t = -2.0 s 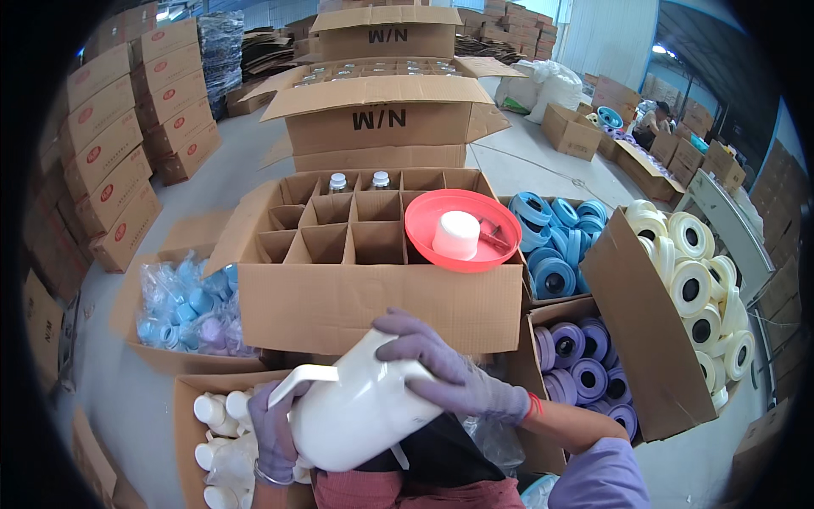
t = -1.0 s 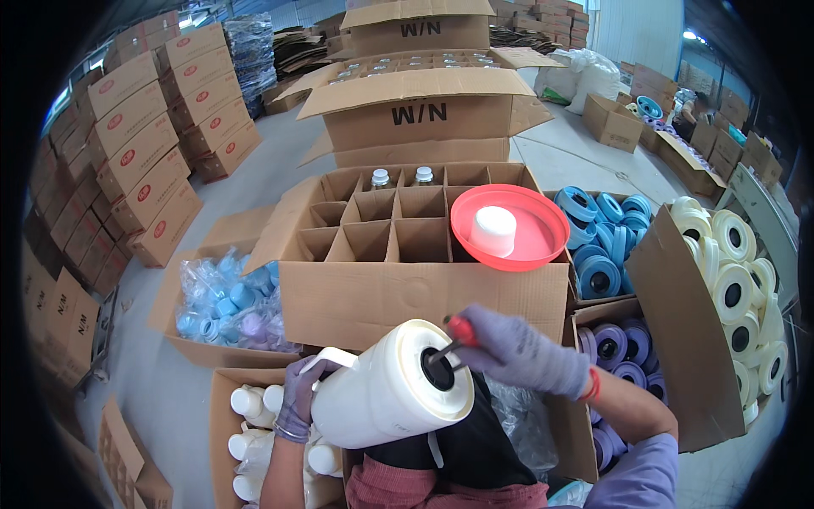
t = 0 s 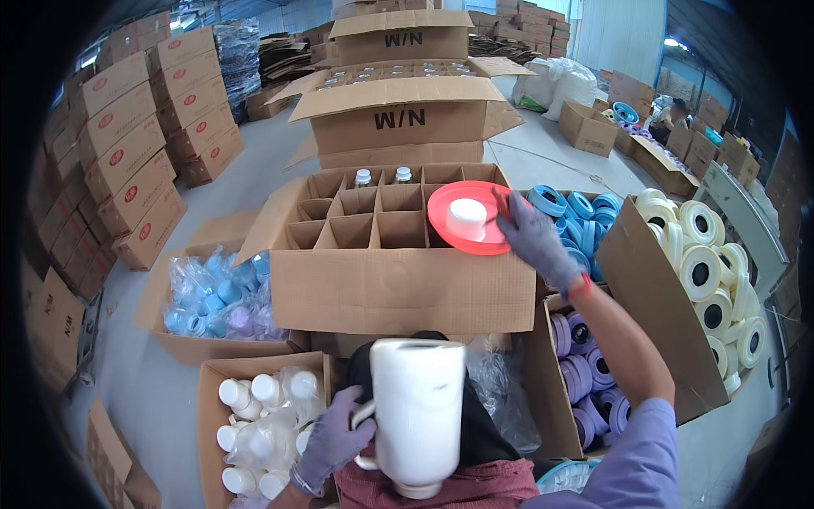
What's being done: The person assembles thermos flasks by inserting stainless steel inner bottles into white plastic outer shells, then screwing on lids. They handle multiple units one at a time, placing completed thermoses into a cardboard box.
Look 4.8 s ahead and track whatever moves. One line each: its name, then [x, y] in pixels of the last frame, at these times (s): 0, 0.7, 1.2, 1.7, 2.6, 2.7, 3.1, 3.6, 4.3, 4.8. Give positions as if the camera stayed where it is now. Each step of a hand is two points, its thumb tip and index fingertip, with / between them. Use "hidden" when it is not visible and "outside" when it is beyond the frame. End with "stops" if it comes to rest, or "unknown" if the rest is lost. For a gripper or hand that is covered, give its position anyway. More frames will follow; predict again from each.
white thermos flask with handle: [417, 414] [350, 351] [331, 381] [431, 445] [420, 440] [422, 440] [422, 440] [422, 440] [432, 431] [288, 502]
white cup lid: [466, 219] [465, 223] [439, 321] [408, 380] [399, 375] [402, 373] [402, 373] [402, 373] [406, 366] outside
red pronged wrench: [501, 204] [504, 216] [506, 224] stops
clear plastic bag: [295, 405] [295, 405] [295, 405] [295, 405] [282, 407] [286, 383] [284, 284] [347, 339] [426, 409] [277, 508]
left hand: [373, 425]/[362, 390] [347, 398]/[350, 398] [338, 404]/[334, 390] [386, 462]/[396, 439] [308, 387]/[298, 384] [288, 356]/[287, 355] [247, 254]/[255, 228] [358, 383]/[367, 367] [378, 440]/[364, 421] outside
right hand: [493, 224]/[498, 219] [451, 249]/[468, 189] [442, 306]/[424, 293] [409, 382]/[388, 359] [408, 358]/[415, 340] [399, 339]/[398, 326] [338, 310]/[335, 288] [463, 343]/[462, 332] [496, 493]/[484, 485] [348, 486]/[344, 478]

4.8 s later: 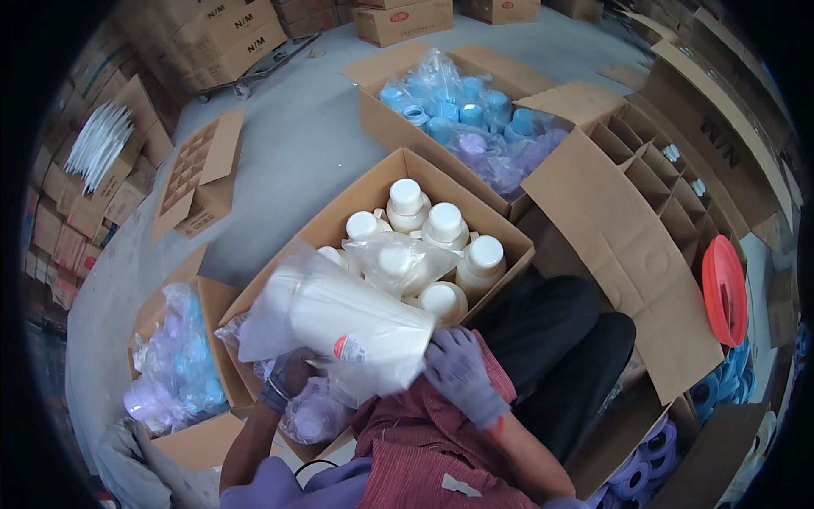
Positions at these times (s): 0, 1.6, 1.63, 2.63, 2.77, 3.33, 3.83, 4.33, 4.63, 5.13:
white thermos flask with handle: [350, 328] [405, 379] [405, 379] [405, 379] [405, 379] [405, 379] [405, 379] [405, 379] hidden hidden
clear plastic bag: [333, 324] [397, 383] [397, 383] [397, 383] [397, 383] [397, 383] [397, 383] [397, 383] hidden hidden
white thermos shell with handle: hidden [625, 370] [603, 369] hidden hidden [577, 374] [497, 388] [483, 336] [506, 319] [539, 318]
white cup lid: hidden [473, 295] [499, 274] [728, 291] stops
silver inner bottle: [698, 188] [698, 188] [698, 188] [690, 196] [694, 190] [694, 226] [457, 306] [511, 343] [556, 332] [557, 336]
left hand: [308, 355]/[317, 346] [483, 278]/[495, 277] [514, 254]/[519, 251] [663, 247]/[667, 232] [663, 245]/[667, 229] [655, 188]/[636, 146] [464, 323]/[462, 276] [460, 336]/[478, 302] [459, 340]/[475, 307] [512, 301]/[535, 271]
right hand: [429, 370]/[434, 360] [670, 375]/[663, 366] [634, 380]/[633, 371] [678, 190]/[692, 189] [692, 180]/[705, 175] [715, 295]/[720, 286] [517, 470]/[552, 436] [534, 397]/[580, 317] [564, 364]/[618, 308] [532, 428]/[582, 398]

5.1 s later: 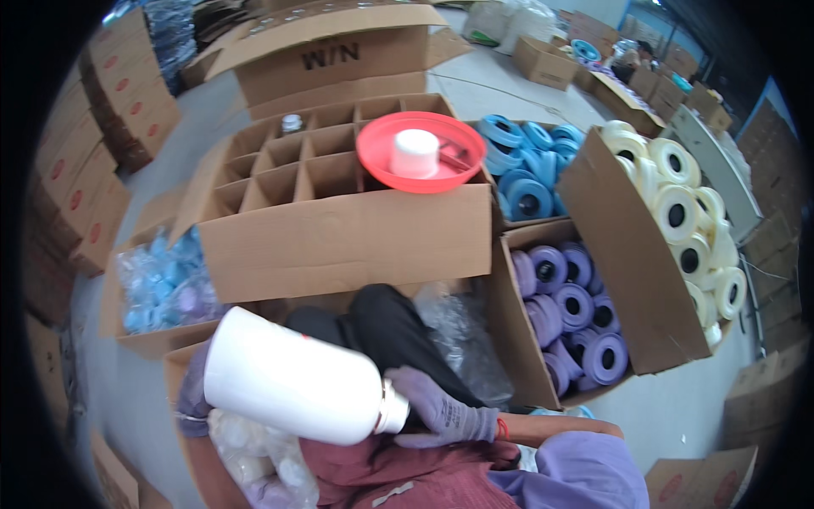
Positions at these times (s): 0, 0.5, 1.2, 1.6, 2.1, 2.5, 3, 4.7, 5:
white thermos shell with handle: [299, 379] [369, 402] [373, 403] [373, 403] [373, 403] [373, 406] [383, 412] [420, 358] [408, 347]
cream base with black centre: [674, 214] [682, 220] [435, 222] [275, 277] [301, 293] [308, 355] [339, 379] [506, 349] [482, 332]
left hand: [278, 388]/[272, 349] [345, 377]/[349, 347] [388, 311]/[392, 258] [296, 336]/[254, 292] [319, 345]/[294, 278] [329, 408]/[333, 348] [366, 413]/[332, 368] [368, 368]/[383, 358] [344, 360]/[354, 338]
right hand: [400, 433]/[389, 386] [686, 219]/[707, 219] [443, 257]/[430, 258] [310, 283]/[306, 260] [336, 264]/[333, 314] [362, 316]/[344, 315] [343, 329]/[331, 357] [476, 293]/[448, 295] [453, 272]/[424, 268]

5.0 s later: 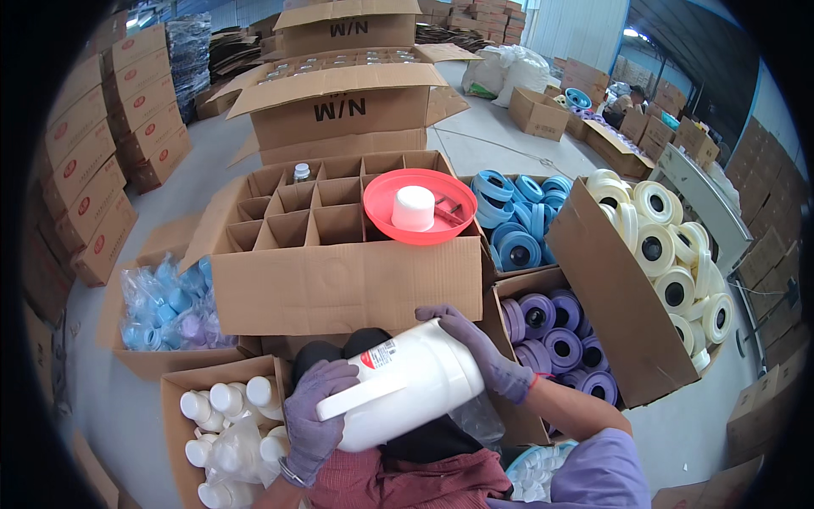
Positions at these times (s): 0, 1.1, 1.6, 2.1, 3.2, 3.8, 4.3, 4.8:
red pronged wrench: [449, 210] [449, 210] [449, 210] [416, 194] [414, 192] [434, 207] stops
white thermos shell with handle: [401, 386] [268, 289] [270, 296] [309, 399] [345, 415] [366, 437] [368, 451] [368, 451]
white cup lid: [413, 209] [399, 311] [333, 398] hidden [266, 332] [337, 366] [332, 383] [332, 383]
cream base with black centre: [463, 356] [218, 231] [231, 210] [335, 367] [388, 457] hidden hidden hidden
clear plastic bag: hidden hidden hidden hidden [439, 369] [442, 377] [367, 314] [338, 416]
left hand: [342, 393]/[352, 374] [296, 349]/[275, 328] [290, 366]/[268, 341] [261, 404]/[254, 384] [317, 386]/[318, 365] [329, 366]/[334, 345] [307, 296]/[322, 290] outside/[367, 502]
right hand: [442, 317]/[417, 315] [380, 347]/[392, 290] [355, 362]/[335, 369] [419, 210]/[424, 202] [421, 201]/[426, 191] [425, 370]/[429, 361] [380, 344]/[373, 322] [425, 467]/[422, 439]

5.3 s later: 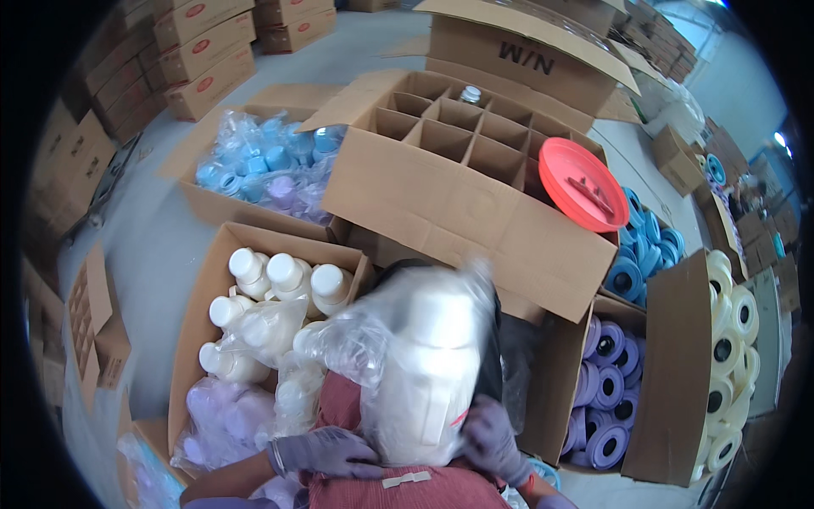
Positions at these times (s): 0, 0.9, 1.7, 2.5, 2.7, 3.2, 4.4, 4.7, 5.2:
white thermos shell with handle: [424, 397] [231, 388] [257, 382] hidden hidden hidden hidden hidden hidden
white cup lid: [441, 316] [188, 401] [250, 377] hidden hidden hidden hidden hidden hidden
clear plastic bag: [407, 363] [224, 388] [258, 386] hidden hidden hidden hidden hidden hidden
white thermos shell with handle: [229, 364] [229, 364] [225, 360] [476, 307] [434, 362] hidden [449, 335] [407, 376] [354, 350]
white cup lid: [211, 358] [211, 358] [213, 356] [355, 248] [584, 170] hidden [578, 184] stops
silver inner bottle: [469, 95] [469, 95] [469, 95] [469, 95] [469, 95] [469, 95] [457, 193] [364, 290] [406, 346]
left hand: [378, 468]/[378, 458] [245, 422]/[251, 419] [229, 361]/[204, 343] [357, 260]/[350, 214] [574, 196]/[587, 142] [464, 151]/[452, 149] [410, 155]/[406, 133] [350, 307]/[344, 252] [356, 359]/[354, 319]
right hand: [459, 443]/[463, 430] [311, 406]/[302, 397] [316, 407]/[307, 396] [512, 310]/[519, 294] [428, 366]/[401, 348] [485, 104]/[494, 94] [526, 273]/[535, 245] [479, 425]/[486, 388] [404, 394]/[400, 297]

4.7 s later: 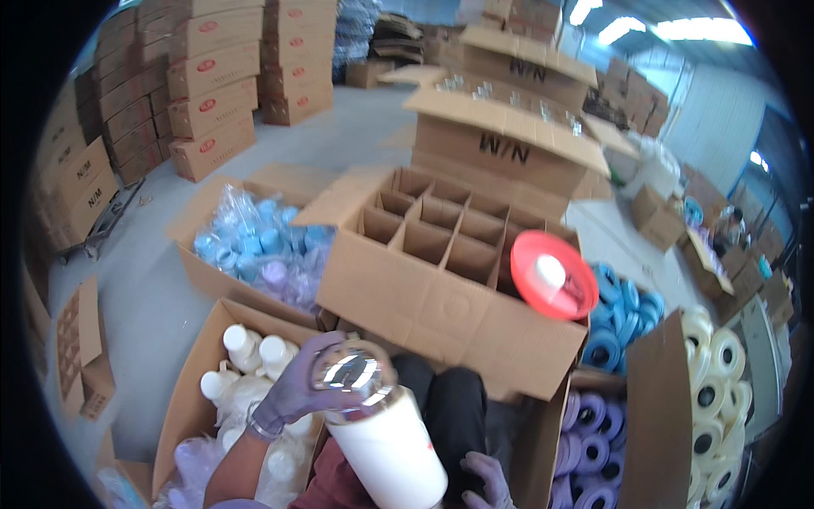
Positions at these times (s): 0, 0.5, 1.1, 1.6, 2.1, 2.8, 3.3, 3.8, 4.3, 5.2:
white thermos shell with handle: [392, 452] [344, 429] [368, 412] [416, 460] [440, 454] [422, 462] [422, 462] [422, 462] [423, 468] [453, 494]
silver inner bottle: [354, 378] [391, 427] [425, 417] [427, 428] [436, 431] [428, 432] [428, 432] [428, 432] hidden hidden
cream base with black centre: hidden hidden hidden [711, 387] [718, 371] [462, 321] [445, 336] [438, 385] [432, 426] [515, 476]
left hand: [341, 393]/[336, 343] [344, 436]/[343, 400] [368, 418]/[366, 392] [420, 426]/[412, 411] [442, 418]/[437, 390] [445, 353]/[438, 318] [426, 361]/[422, 331] [411, 425]/[435, 374] [404, 468]/[426, 427] [426, 487]/[439, 469]
right hand: [461, 494]/[467, 462] [389, 467]/[385, 389] [411, 438]/[440, 382] [600, 413]/[616, 394] [709, 370]/[712, 377] [463, 361]/[469, 328] [439, 358]/[442, 320] [463, 379]/[452, 387] [446, 395]/[420, 394] [497, 499]/[526, 460]

